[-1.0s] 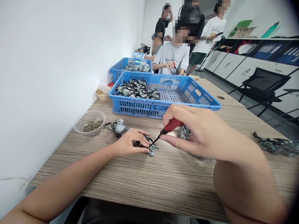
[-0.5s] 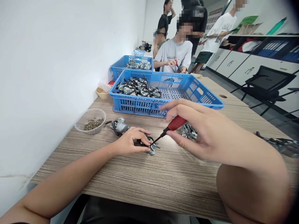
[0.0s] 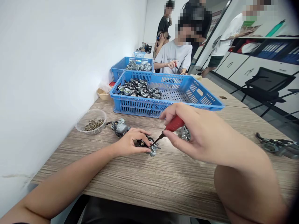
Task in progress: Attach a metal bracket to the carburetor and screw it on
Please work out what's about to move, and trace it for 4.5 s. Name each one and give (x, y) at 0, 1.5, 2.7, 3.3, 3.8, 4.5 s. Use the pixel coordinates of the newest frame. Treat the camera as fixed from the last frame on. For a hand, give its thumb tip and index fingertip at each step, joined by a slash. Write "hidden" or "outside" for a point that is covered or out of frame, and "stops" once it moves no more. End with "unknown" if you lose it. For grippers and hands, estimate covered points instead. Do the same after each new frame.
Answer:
red-handled screwdriver: (170, 128) (175, 129) (171, 127) (172, 129) (174, 130) (175, 134)
right hand: (165, 133)/(168, 127) (171, 131)/(173, 128) (162, 126)/(175, 126) (168, 132)/(173, 130) (171, 133)/(174, 129) (174, 133)/(173, 137)

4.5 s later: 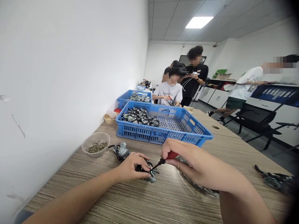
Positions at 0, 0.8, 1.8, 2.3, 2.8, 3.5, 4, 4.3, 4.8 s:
red-handled screwdriver: (168, 157) (169, 157) (168, 157) (165, 155) (167, 156) (164, 155) (167, 156) (167, 156) (164, 152)
left hand: (152, 179)/(149, 172) (151, 179)/(149, 172) (152, 178)/(149, 172) (152, 178)/(149, 172) (151, 178)/(149, 172) (152, 177)/(154, 166) (152, 178)/(155, 168) stops
right hand: (168, 156)/(167, 160) (162, 153)/(170, 156) (161, 157)/(166, 159) (164, 156)/(164, 156) (167, 157)/(165, 157) (166, 156)/(161, 156) (160, 154)/(168, 156) (160, 152)/(168, 156) (159, 148)/(162, 150)

